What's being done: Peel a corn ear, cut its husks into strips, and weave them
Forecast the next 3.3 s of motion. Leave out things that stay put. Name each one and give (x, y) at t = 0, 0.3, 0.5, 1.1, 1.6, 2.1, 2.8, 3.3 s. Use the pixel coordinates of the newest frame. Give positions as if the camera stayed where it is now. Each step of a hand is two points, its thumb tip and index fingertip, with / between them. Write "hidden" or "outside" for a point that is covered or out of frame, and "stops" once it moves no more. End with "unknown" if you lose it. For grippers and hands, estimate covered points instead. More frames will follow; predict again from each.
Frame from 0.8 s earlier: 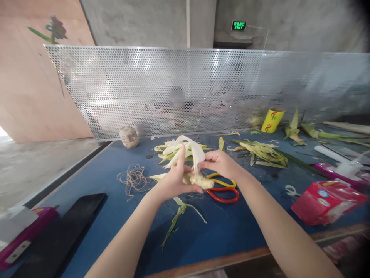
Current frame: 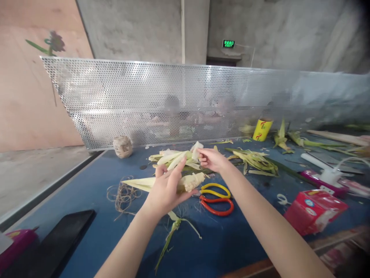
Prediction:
pale corn ear: (168, 184) (158, 182) (157, 183) (165, 155) (173, 149) (187, 152) (181, 171) (179, 166)
whitish corn husk leaf: (195, 151) (175, 151) (180, 150) (180, 150) hidden hidden hidden hidden
left hand: (195, 191)/(184, 156) (187, 182)/(176, 153) (188, 183)/(175, 155) (189, 176)/(183, 159) (193, 179)/(171, 148) (197, 183)/(177, 157) (179, 166)/(162, 149) (181, 169)/(172, 152)
right hand: (195, 149)/(196, 154) (178, 142)/(175, 149) (178, 165)/(177, 167) (188, 166)/(192, 175) (191, 159)/(198, 172) (190, 159)/(197, 170) (194, 167)/(194, 172) (188, 164)/(189, 170)

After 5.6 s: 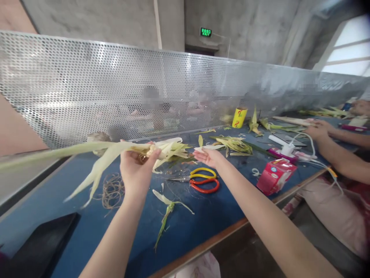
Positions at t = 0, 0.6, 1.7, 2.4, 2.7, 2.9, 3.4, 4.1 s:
pale corn ear: (124, 150) (133, 139) (157, 146) (166, 151) (166, 155) (168, 156) (164, 159) (238, 102)
pale yellow corn husk leaf: (199, 151) (171, 141) hidden hidden hidden hidden hidden hidden
pale husk leaf with split tip: (92, 171) (121, 153) (148, 147) (171, 128) (184, 132) (184, 135) (193, 141) (208, 144)
left hand: (161, 149)/(147, 144) (164, 155)/(144, 140) (171, 162)/(165, 156) (174, 164)/(152, 142) (171, 161)/(160, 147) (173, 160)/(166, 150) (168, 158)/(163, 147) (244, 109)/(234, 92)
right hand: (200, 147)/(198, 146) (148, 135)/(147, 139) (163, 148)/(167, 154) (166, 149)/(167, 148) (171, 144)/(170, 145) (173, 143)/(171, 145) (191, 137)/(188, 142) (196, 149)/(193, 150)

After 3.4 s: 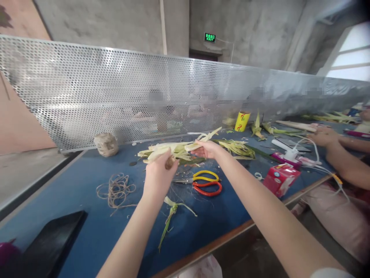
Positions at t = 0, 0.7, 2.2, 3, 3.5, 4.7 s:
pale corn ear: (169, 161) (231, 112) (236, 139) stops
pale husk leaf with split tip: (197, 144) (210, 148) (190, 162) (190, 162) hidden (171, 154)
left hand: (173, 160)/(168, 149) (247, 114)/(238, 97) (181, 170)/(179, 150) (173, 159)/(171, 156) (167, 169)/(165, 166) (161, 163)/(149, 151)
right hand: (195, 140)/(191, 145) (199, 152)/(197, 153) (187, 167)/(185, 166) (189, 165)/(186, 165) unknown

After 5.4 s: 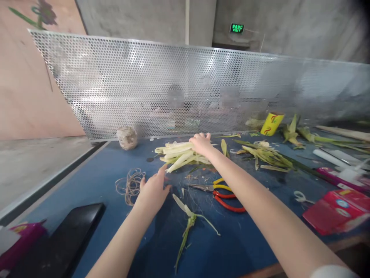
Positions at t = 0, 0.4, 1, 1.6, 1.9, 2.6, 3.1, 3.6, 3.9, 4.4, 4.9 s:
green husk with long dark leaf: hidden (205, 162) (236, 139) (232, 135) (228, 160) (214, 169) (220, 173) (223, 171) (221, 174) (220, 173) (232, 167)
left hand: (169, 184)/(168, 166) (169, 180)/(169, 169) (175, 176)/(173, 165) (210, 168)/(200, 149) (220, 164)/(216, 150) (222, 176)/(198, 158) (225, 179)/(202, 161) (216, 168)/(202, 157) (218, 170)/(199, 157) (216, 171)/(193, 156) (233, 189)/(208, 167)
right hand: (192, 148)/(191, 143) (210, 141)/(210, 140) (235, 147)/(233, 146) (245, 91)/(244, 90) (242, 90)/(244, 89) (227, 152)/(235, 158) (221, 194)/(225, 191) (235, 188)/(233, 188) (230, 188)/(227, 189) (230, 188)/(233, 191) (229, 181)/(235, 182)

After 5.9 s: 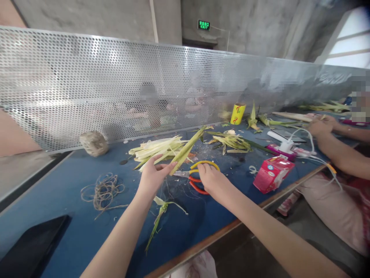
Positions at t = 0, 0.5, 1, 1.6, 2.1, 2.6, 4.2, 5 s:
green husk with long dark leaf: (187, 151) (174, 141) (188, 142) (196, 145) (191, 145) (196, 149) (196, 161) (214, 151)
red and yellow handled scissors: (197, 176) (221, 177) (212, 180) (216, 184) (212, 185) (218, 187) (198, 193) (198, 193)
left hand: (179, 162)/(164, 155) (167, 155)/(156, 152) (178, 161)/(166, 153) (180, 162)/(167, 154) (178, 162)/(167, 155) (184, 168)/(174, 158) (170, 158)/(157, 153) (166, 157)/(154, 152)
right hand: (209, 177)/(200, 170) (209, 177)/(215, 182) (198, 183)/(208, 185) (202, 183)/(208, 191) (195, 183)/(210, 195) (201, 183)/(210, 198) (200, 158)/(195, 158) unknown

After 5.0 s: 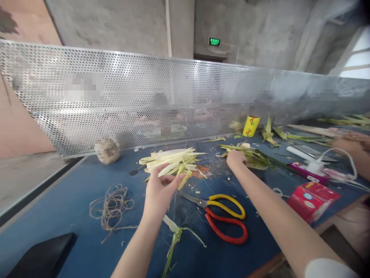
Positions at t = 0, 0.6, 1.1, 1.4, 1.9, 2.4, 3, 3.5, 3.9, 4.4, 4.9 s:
green husk with long dark leaf: (234, 167) (250, 160) stops
short piece of husk: (184, 178) (183, 176) (176, 185) (177, 186) (175, 188) (179, 191) (181, 186) (175, 190) (175, 187) (179, 194) (180, 191)
left hand: (185, 173)/(170, 165) (184, 177)/(170, 163) (169, 182)/(152, 166) (168, 182)/(153, 166) (169, 179)/(160, 172) (169, 188)/(176, 168) (171, 188)/(164, 166) (171, 188)/(158, 171) (170, 188)/(159, 171) (173, 194)/(168, 170) (174, 190)/(174, 170)

